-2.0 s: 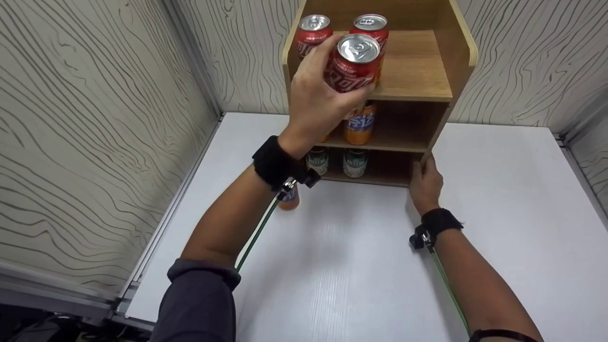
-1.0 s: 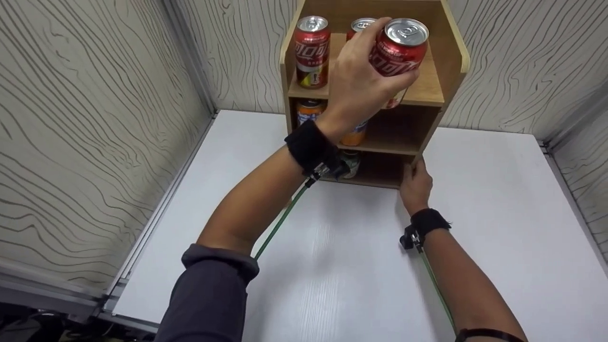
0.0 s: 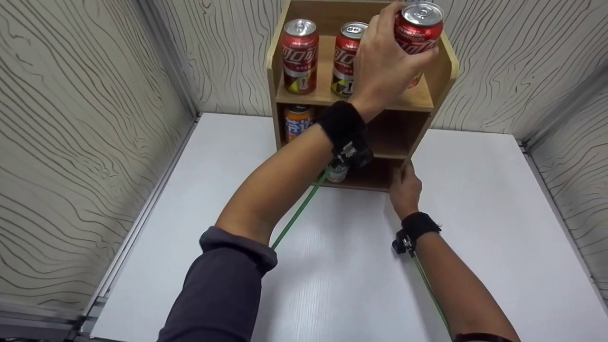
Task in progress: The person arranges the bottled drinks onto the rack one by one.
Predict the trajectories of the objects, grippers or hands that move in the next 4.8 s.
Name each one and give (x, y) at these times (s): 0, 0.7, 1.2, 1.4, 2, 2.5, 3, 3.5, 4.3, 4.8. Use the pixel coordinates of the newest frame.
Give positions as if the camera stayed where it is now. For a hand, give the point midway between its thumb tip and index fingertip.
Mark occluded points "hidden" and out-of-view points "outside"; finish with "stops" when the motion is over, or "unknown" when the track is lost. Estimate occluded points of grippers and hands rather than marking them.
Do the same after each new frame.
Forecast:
red Coca-Cola can: (413, 44) (423, 48) (430, 50) (430, 50) (425, 56) (425, 59) stops
left hand: (429, 36) (436, 39) (444, 41) (445, 41) (439, 48) (437, 50) (434, 51) (433, 50) (431, 56) (431, 56)

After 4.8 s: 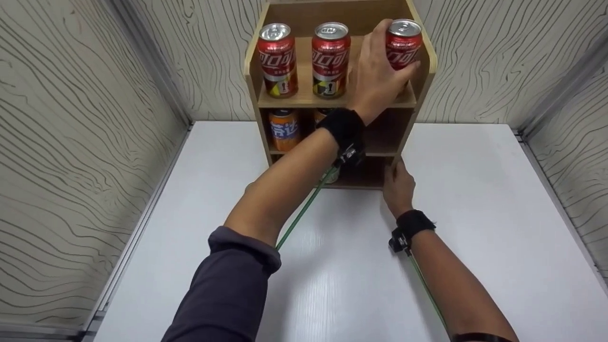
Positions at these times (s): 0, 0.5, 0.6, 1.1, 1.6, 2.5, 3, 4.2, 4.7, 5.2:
left hand: (410, 51) (411, 47) (410, 47) (411, 40) (407, 52) (375, 88) (343, 103) (281, 145) (269, 158) (262, 171)

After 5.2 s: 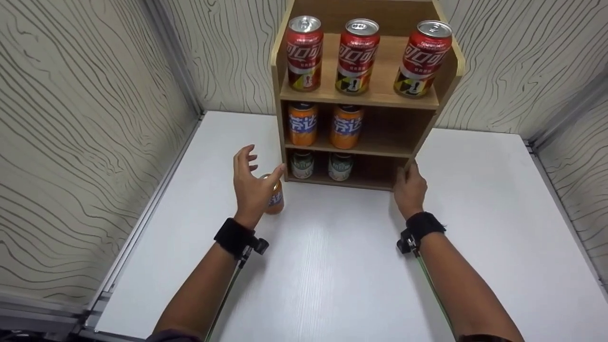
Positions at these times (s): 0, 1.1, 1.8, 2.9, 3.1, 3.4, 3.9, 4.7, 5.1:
orange Fanta can: (272, 194) (272, 194) (270, 193) (269, 192) (268, 193) (266, 194) (267, 189) (273, 179) (273, 176)
left hand: (277, 164) (270, 187) (279, 195) (280, 192) (278, 193) (277, 193) (278, 188) (283, 179) (284, 175)

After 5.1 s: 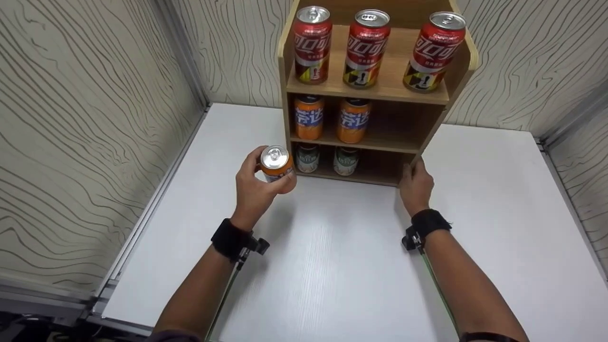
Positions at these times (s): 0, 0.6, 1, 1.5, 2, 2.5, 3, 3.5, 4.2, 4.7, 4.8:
orange Fanta can: (278, 169) (281, 161) (285, 156) (294, 149) (306, 140) (322, 136) (338, 133) (355, 132) (376, 130) (388, 131) (390, 130)
left hand: (289, 168) (291, 159) (295, 155) (304, 146) (318, 136) (335, 132) (351, 130) (367, 128) (388, 126) (401, 127) (403, 126)

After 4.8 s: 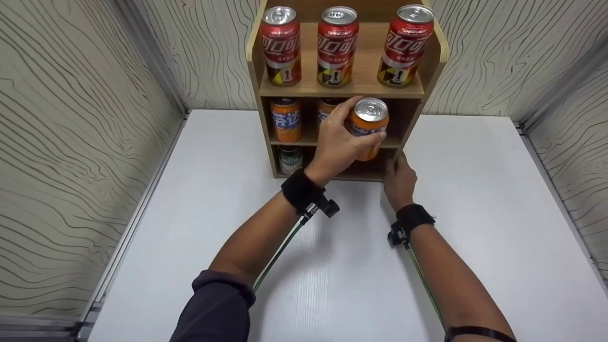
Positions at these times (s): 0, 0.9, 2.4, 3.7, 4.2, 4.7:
orange Fanta can: (368, 128) (386, 129) (391, 120) stops
left hand: (380, 123) (398, 124) (406, 114) (400, 107) stops

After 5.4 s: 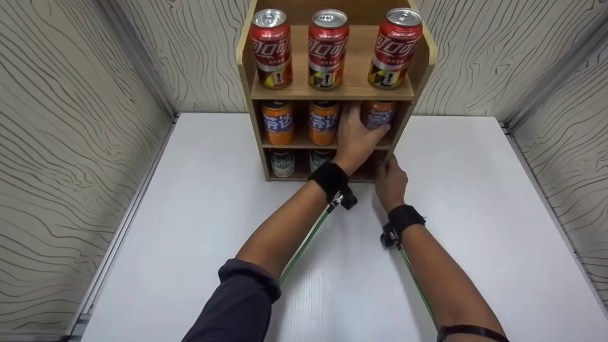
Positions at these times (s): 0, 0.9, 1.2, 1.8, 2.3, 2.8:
left hand: (383, 119) (371, 138) (363, 145) (345, 162) (324, 174) (301, 184)

